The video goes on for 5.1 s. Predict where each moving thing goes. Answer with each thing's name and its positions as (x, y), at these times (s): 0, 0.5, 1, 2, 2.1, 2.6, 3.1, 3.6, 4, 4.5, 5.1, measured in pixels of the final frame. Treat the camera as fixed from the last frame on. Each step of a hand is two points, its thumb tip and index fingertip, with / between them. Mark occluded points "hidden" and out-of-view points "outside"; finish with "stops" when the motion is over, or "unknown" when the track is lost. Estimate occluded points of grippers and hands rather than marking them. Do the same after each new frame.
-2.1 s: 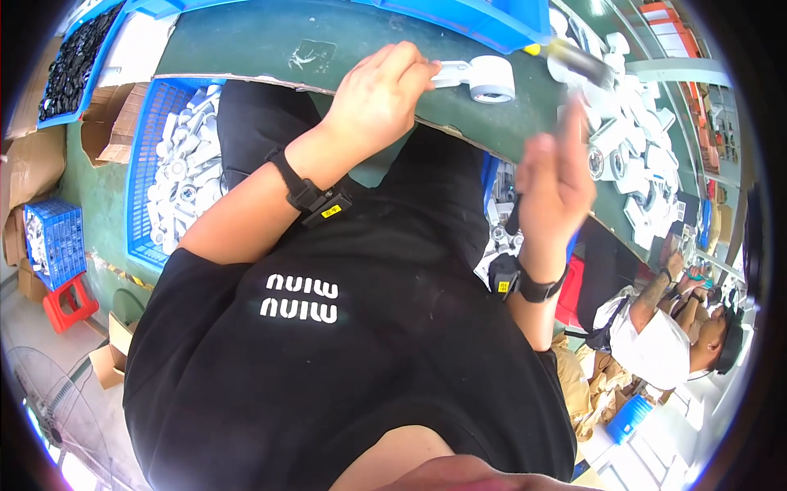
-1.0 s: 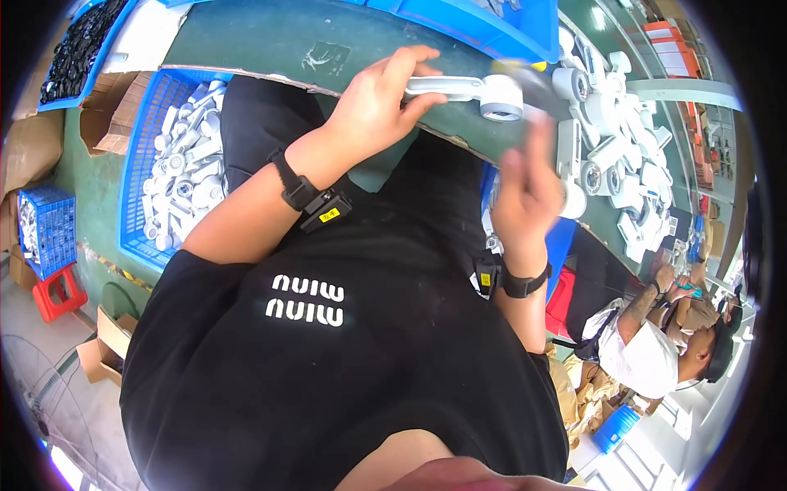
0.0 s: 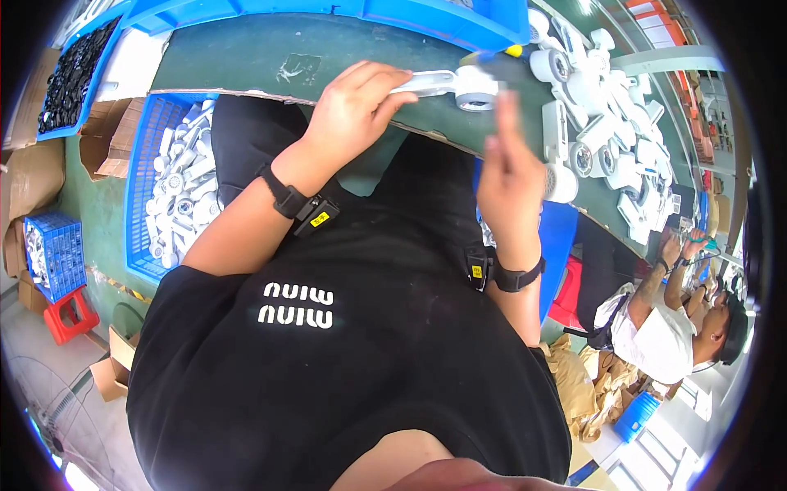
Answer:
mallet with yellow and black head: (502, 96) (601, 186) (491, 128) (527, 103) (521, 106) (520, 105) (527, 108) (532, 108) (535, 115) (541, 126) (540, 123)
white handheld fan: (449, 85) (254, 83) (157, 201) hidden hidden hidden hidden hidden hidden hidden hidden
white handheld fan: (557, 150) (557, 150) (470, 101) (448, 91) (445, 91) (444, 96) (436, 102) (432, 101) (435, 106) (435, 110) (441, 106)
left hand: (414, 98)/(406, 75) (198, 87)/(201, 79) (159, 206)/(155, 213) (467, 107)/(471, 92) (469, 109)/(471, 99) (463, 105)/(475, 101) (472, 128)/(483, 117) outside outside outside outside
right hand: (492, 144)/(505, 99) (564, 189)/(591, 178) (466, 150)/(479, 124) (490, 122)/(496, 101) (488, 121)/(494, 100) (491, 121)/(491, 102) (491, 126)/(495, 105) (497, 123)/(496, 105) (500, 127)/(499, 113) (508, 130)/(501, 116) (507, 132)/(503, 119)

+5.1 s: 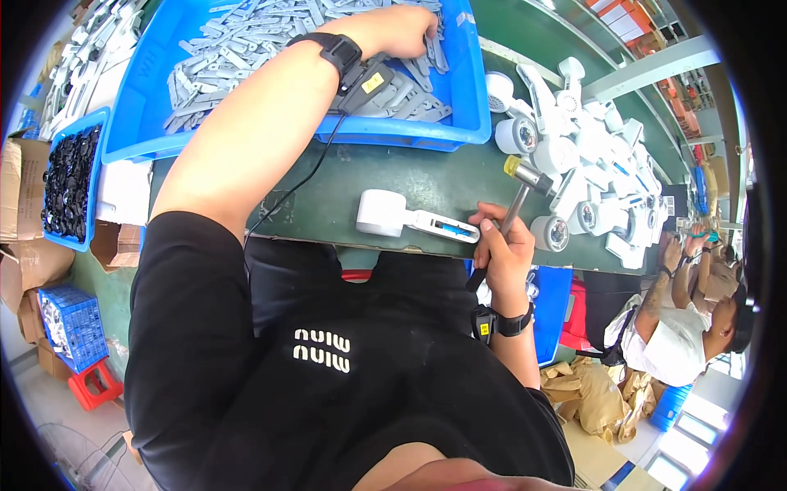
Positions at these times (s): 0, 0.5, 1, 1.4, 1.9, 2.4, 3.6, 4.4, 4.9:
mallet with yellow and black head: (516, 204) (518, 202) (519, 194) (530, 218) (528, 210) (507, 201) (473, 199) (546, 266) (483, 244)
white handheld fan: (416, 220) (417, 221) (429, 238) (429, 238) (422, 232) (414, 220) (421, 218) (423, 224) (421, 225)
left hand: (414, 41)/(428, 37) (429, 41)/(432, 35) outside (449, 213)/(460, 210) (436, 216)/(444, 191) (430, 224)/(428, 195) (446, 231)/(445, 220) stops
right hand: (485, 221)/(480, 206) (487, 218)/(481, 203) (486, 211)/(481, 198) (486, 226)/(487, 197) (495, 216)/(489, 211) (476, 218)/(472, 211) (463, 217)/(461, 210) (524, 290)/(539, 260) (490, 275)/(490, 242)

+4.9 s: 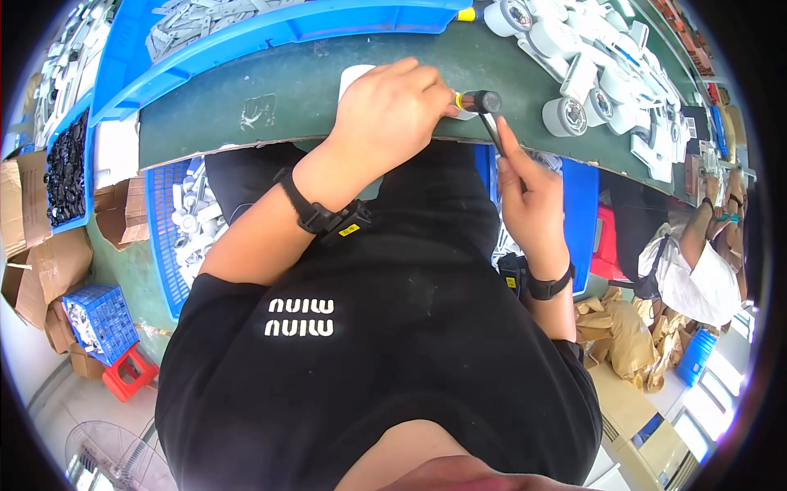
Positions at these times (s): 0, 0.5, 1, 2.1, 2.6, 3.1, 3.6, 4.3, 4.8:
mallet with yellow and black head: (491, 126) (509, 132) (542, 99) (472, 97) (431, 91) (478, 102) (516, 78) (501, 81) (543, 66)
white handheld fan: (409, 96) (427, 90) (436, 85) (433, 87) (429, 86) (428, 87) (339, 68) (372, 89) (372, 89)
gray plastic cover strip: (450, 104) (419, 120) (413, 84) (404, 86) (395, 86) (395, 86) hidden hidden hidden
left hand: (446, 107)/(440, 104) (398, 122)/(428, 119) (393, 96)/(398, 85) (400, 95)/(392, 63) (400, 98)/(362, 41) (402, 99)/(366, 42) (348, 57)/(302, 9) outside outside
right hand: (505, 163)/(499, 124) (510, 164)/(513, 122) (528, 136)/(546, 87) (477, 135)/(472, 91) (433, 138)/(412, 97) (472, 134)/(465, 91) (511, 107)/(512, 70) (497, 112)/(497, 75) (523, 94)/(514, 83)

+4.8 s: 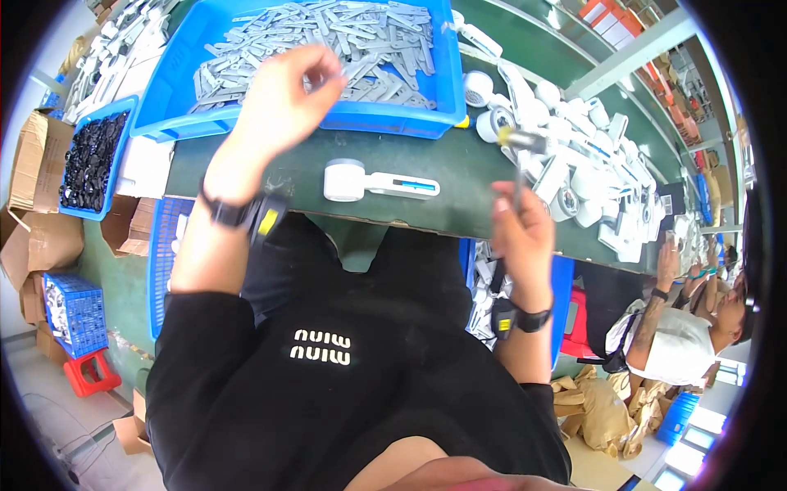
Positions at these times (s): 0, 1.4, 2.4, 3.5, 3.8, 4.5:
mallet with yellow and black head: (519, 174) (647, 286) (500, 168) (456, 159) (450, 161) (510, 190)
gray plastic cover strip: (315, 80) (315, 211) (413, 188) (411, 181) (411, 182) (420, 183)
left hand: (339, 82)/(333, 77) (333, 213)/(326, 206) (398, 200)/(406, 176) (400, 190)/(387, 181) (398, 186)/(390, 177) (406, 189)/(401, 185)
right hand: (499, 198)/(493, 189) (636, 296)/(645, 282) (457, 190)/(454, 185) (437, 180)/(438, 177) (434, 180)/(432, 180) (497, 220)/(507, 184)

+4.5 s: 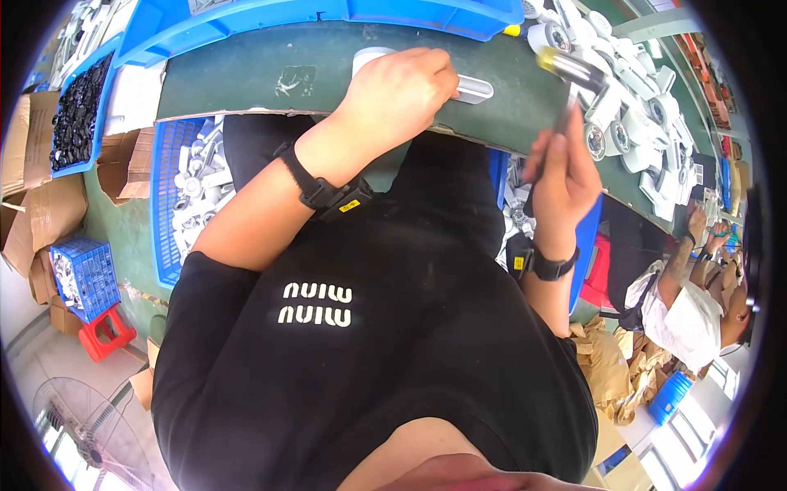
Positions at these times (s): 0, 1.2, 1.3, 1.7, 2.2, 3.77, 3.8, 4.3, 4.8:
mallet with yellow and black head: (568, 104) (520, 115) (517, 108) (484, 88) (524, 84) (579, 124) (570, 121) (477, 62) (504, 65)
white handheld fan: (422, 79) (443, 70) (442, 71) (446, 72) (446, 72) (179, 187) (176, 188) hidden hidden
white handheld fan: (596, 119) (596, 119) (596, 119) (596, 119) (596, 119) (562, 120) (549, 117) (380, 70) (390, 70)
gray plastic cover strip: (462, 85) (429, 77) (422, 77) (424, 75) (414, 81) hidden hidden hidden hidden
left hand: (446, 91)/(440, 86) (415, 96)/(433, 84) (414, 86)/(420, 70) (416, 92)/(421, 72) (419, 94)/(412, 63) (155, 188)/(161, 181) (152, 191)/(158, 185) (200, 181)/(191, 177) (395, 87)/(404, 44)
right hand: (551, 136)/(565, 98) (520, 146)/(526, 111) (519, 140)/(525, 101) (495, 122)/(492, 84) (504, 130)/(511, 85) (536, 139)/(562, 124) (524, 137)/(550, 124) (455, 98)/(461, 77) (471, 97)/(470, 78)

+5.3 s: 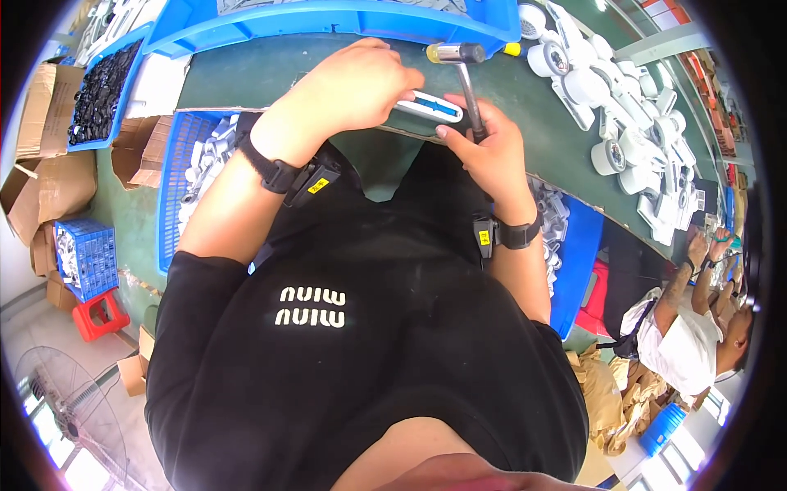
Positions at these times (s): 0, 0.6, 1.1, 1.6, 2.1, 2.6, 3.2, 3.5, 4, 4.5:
mallet with yellow and black head: (469, 90) (489, 92) (472, 95) (466, 102) (481, 94) (521, 94) (512, 102) (514, 106) (538, 94) (514, 69)
white handheld fan: (400, 98) (401, 94) (400, 93) (399, 94) (400, 93) (418, 94) (418, 93) (419, 95) (418, 90) (410, 93)
gray plastic cover strip: hidden hidden hidden hidden hidden hidden hidden outside (461, 87) (446, 94)
left hand: (394, 93)/(406, 85) (435, 117)/(440, 106) (431, 114)/(434, 103) (433, 115)/(440, 104) (435, 113)/(438, 102) (463, 91)/(464, 71) outside outside (456, 95)/(463, 71) (429, 107)/(426, 84)
right hand: (442, 129)/(448, 100) (455, 122)/(458, 102) (448, 124)/(453, 106) (448, 124)/(454, 108) (452, 124)/(456, 109) (478, 118)/(478, 99) (479, 123)/(476, 104) (479, 126)/(477, 106) (493, 105)/(481, 89) (480, 90)/(475, 93)

